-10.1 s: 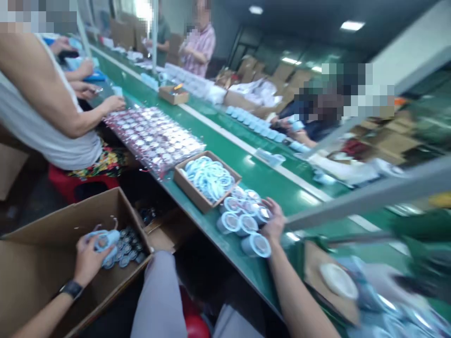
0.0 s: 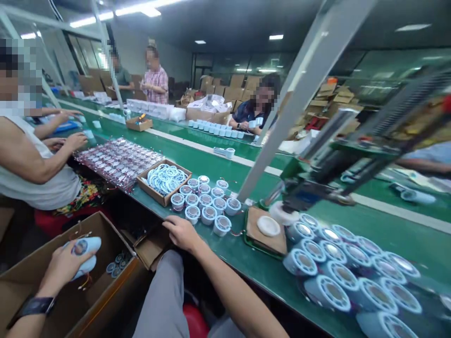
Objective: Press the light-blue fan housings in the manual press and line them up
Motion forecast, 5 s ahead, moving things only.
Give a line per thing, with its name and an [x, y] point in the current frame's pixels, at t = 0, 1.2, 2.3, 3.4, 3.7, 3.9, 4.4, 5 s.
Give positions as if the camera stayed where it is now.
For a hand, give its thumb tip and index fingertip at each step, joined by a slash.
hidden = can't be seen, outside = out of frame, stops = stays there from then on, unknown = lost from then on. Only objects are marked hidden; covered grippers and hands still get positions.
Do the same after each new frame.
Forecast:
light-blue fan housing: hidden [228, 232] [261, 257] [261, 258] [261, 258] [265, 263] [267, 266] [267, 266]
light-blue slotted ring cover: hidden hidden [223, 246] [234, 239] stops
right hand: [171, 233]/[162, 229] [226, 235]/[226, 225] [256, 260]/[259, 250] [249, 263]/[254, 242] [257, 262]/[256, 247] [260, 266]/[260, 251] [211, 268]/[213, 244] [230, 256]/[233, 238]

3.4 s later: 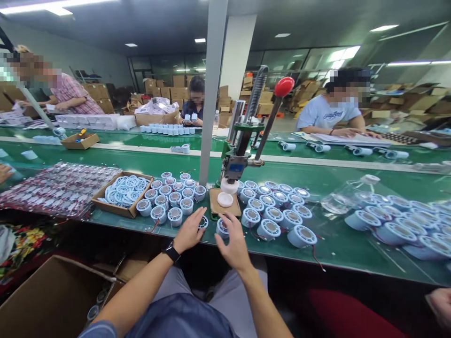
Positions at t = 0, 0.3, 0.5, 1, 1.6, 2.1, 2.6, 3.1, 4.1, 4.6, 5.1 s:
light-blue fan housing: [223, 228] [225, 229] [228, 231] [231, 232] [231, 232] [227, 230] [217, 229] [215, 226] [227, 195] stops
light-blue slotted ring cover: [202, 223] [202, 224] [204, 225] [205, 224] [204, 223] [204, 226] [216, 225] [215, 224] hidden hidden hidden
left hand: [204, 228]/[208, 210] [208, 230]/[205, 214] [208, 231]/[208, 214] [209, 231]/[208, 218] [207, 229]/[208, 219] [206, 233]/[210, 215] [214, 233]/[218, 212] [213, 231]/[213, 212] [233, 197]/[232, 186] [232, 204]/[224, 183] [183, 236]/[188, 216]
right hand: [215, 236]/[214, 218] [222, 233]/[219, 222] [224, 235]/[222, 223] [187, 255]/[183, 234] [199, 238]/[198, 222] [222, 233]/[225, 219] [217, 233]/[221, 215] [215, 230]/[220, 215] [294, 65]/[271, 85] unknown

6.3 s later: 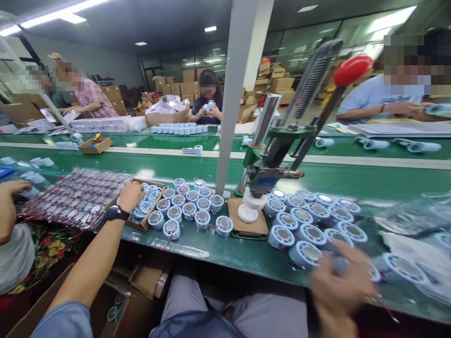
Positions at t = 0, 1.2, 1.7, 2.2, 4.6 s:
light-blue fan housing: [340, 263] [395, 260] [395, 260] hidden hidden
light-blue fan housing: [223, 226] [236, 244] [231, 240] [236, 209] [404, 267]
light-blue slotted ring cover: [142, 191] [234, 241] [230, 239] [235, 207] hidden
left hand: [146, 191]/[145, 191] [230, 248]/[232, 222] [228, 248]/[230, 222] [239, 219]/[238, 203] [208, 242]/[207, 241]
right hand: [292, 244]/[292, 231] [237, 253]/[241, 231] [232, 250]/[234, 227] [323, 129]/[343, 93] [407, 269]/[409, 259]

